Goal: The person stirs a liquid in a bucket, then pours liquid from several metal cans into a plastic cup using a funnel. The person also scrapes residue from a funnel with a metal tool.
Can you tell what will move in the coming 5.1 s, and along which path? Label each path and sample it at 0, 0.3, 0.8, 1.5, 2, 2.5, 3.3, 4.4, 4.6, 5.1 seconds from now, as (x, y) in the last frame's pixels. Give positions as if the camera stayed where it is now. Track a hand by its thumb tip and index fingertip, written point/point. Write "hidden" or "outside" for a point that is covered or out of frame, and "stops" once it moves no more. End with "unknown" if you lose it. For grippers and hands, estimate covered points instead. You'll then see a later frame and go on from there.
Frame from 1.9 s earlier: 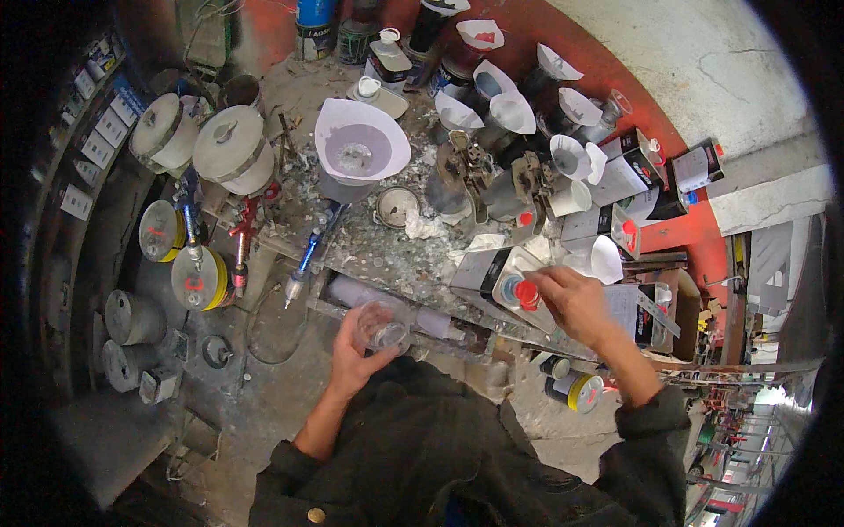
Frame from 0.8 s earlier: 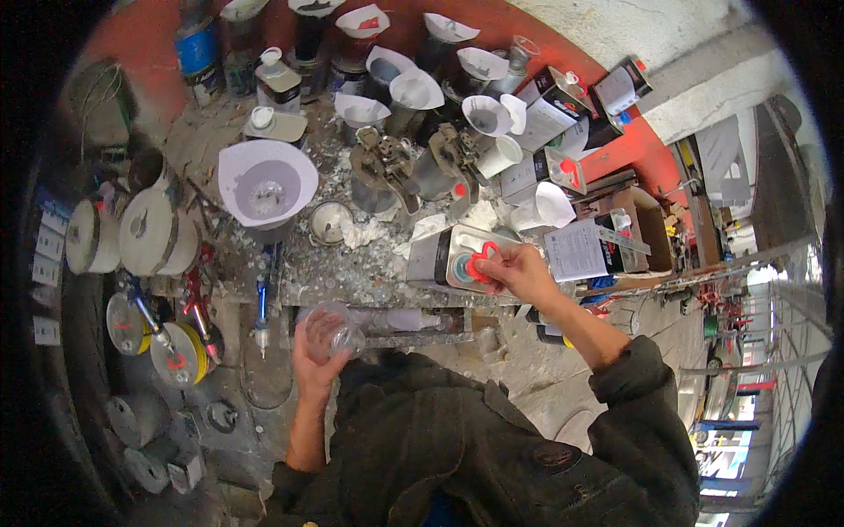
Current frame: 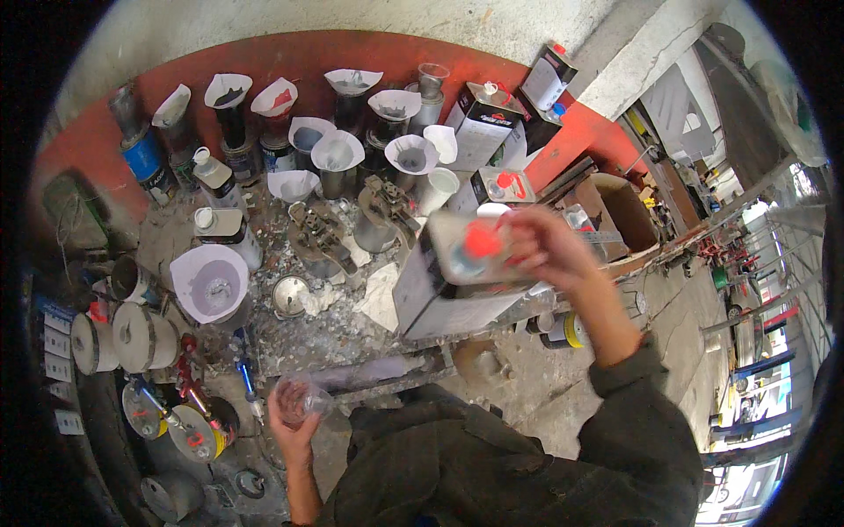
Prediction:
clear plastic cup: (302, 399) (327, 384) (355, 396) (361, 372) (380, 357) (381, 377) (436, 361) (483, 306) stops
metal can with red cap: (456, 274) (553, 111) (499, 125) (484, 151) stops
purple and black metal can with open spout: (578, 240) (578, 240) (578, 240) (578, 240) (578, 240) (578, 240) (552, 250) (577, 291) (580, 290) (581, 285)
slotted metal mixing stick: (600, 237) (600, 237) (600, 237) (600, 237) (606, 235) (530, 199) (509, 203) stops
left hand: (316, 414)/(283, 380) (342, 400)/(300, 370) (381, 399)/(327, 387) (385, 383)/(334, 359) (394, 380)/(367, 331) (397, 396)/(358, 357) (451, 380)/(415, 342) (490, 327)/(473, 289) stops
right hand: (519, 215)/(518, 224) (617, 68)/(611, 79) (523, 85)/(528, 95) (546, 107)/(538, 104) (565, 244)/(564, 224) (509, 226)/(508, 214) (551, 282)/(592, 264) (592, 325)/(602, 282) (593, 324)/(599, 286) (596, 321)/(593, 288)

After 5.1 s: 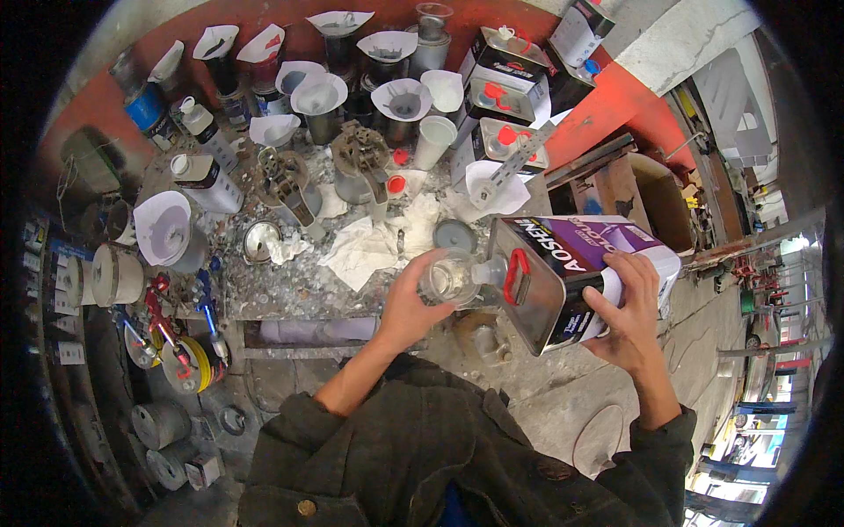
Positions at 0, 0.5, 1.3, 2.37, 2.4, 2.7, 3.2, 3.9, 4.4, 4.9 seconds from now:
clear plastic cup: (450, 279) (449, 275) hidden (459, 265) (459, 265) (460, 267) (238, 278) (108, 245) (257, 283) (495, 280)
purple and black metal can with open spout: (578, 281) (581, 271) (585, 256) (594, 253) (594, 254) (582, 259) (583, 261) (583, 254) (581, 239) (581, 235)
right hand: (586, 332)/(583, 290) (591, 333)/(581, 287) (600, 325)/(586, 278) (604, 321)/(594, 275) (605, 322)/(595, 275) (600, 321)/(612, 262) (591, 295)/(641, 258) (588, 278)/(632, 258) (558, 272)/(607, 274) (537, 324)/(563, 307)

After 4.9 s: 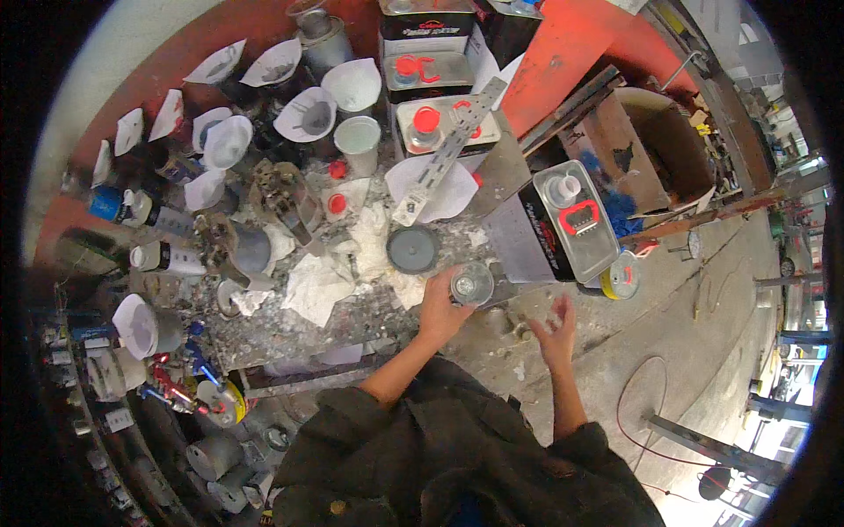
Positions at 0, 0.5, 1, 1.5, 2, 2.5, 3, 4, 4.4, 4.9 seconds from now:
slotted metal mixing stick: (450, 150) (450, 150) (461, 161) (291, 237) (270, 119) (237, 170) (145, 223) (143, 258) (133, 244) (125, 235)
large stained paper funnel: (135, 324) (135, 324) (135, 324) (135, 324) (135, 324) (126, 322) (97, 328) (91, 332) stops
left hand: (470, 305)/(454, 268) (424, 264)/(414, 259) (383, 236)/(394, 258) (224, 460)/(232, 447) (122, 308)/(119, 302) (124, 302)/(129, 301) (100, 314)/(107, 313) stops
right hand: (532, 321)/(562, 295) (523, 339)/(530, 320) (498, 327)/(510, 309) (320, 193)/(288, 159) (177, 170)/(192, 164) (177, 174)/(194, 182) (119, 267)/(128, 265) (136, 302)/(137, 293) (123, 290)/(123, 282) (117, 292)/(116, 283)

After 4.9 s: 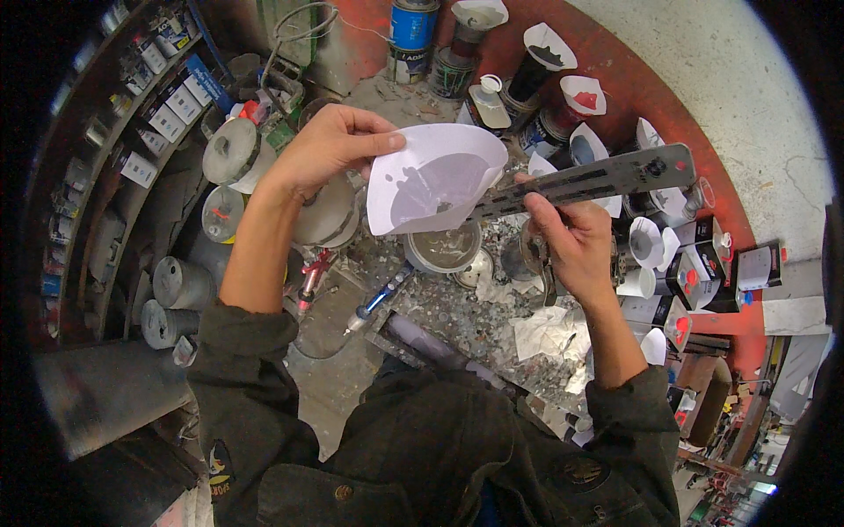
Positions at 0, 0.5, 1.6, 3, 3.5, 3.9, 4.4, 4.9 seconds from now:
slotted metal mixing stick: (578, 183) (566, 189) (549, 204) (573, 186) (576, 187) (544, 201) stops
right hand: (524, 205)/(518, 188) (524, 210)/(515, 192) (510, 226)/(503, 208) (523, 207)/(518, 183) (520, 209)/(513, 186) (500, 225)/(493, 205) (503, 227)/(497, 204) (509, 223)/(506, 202)

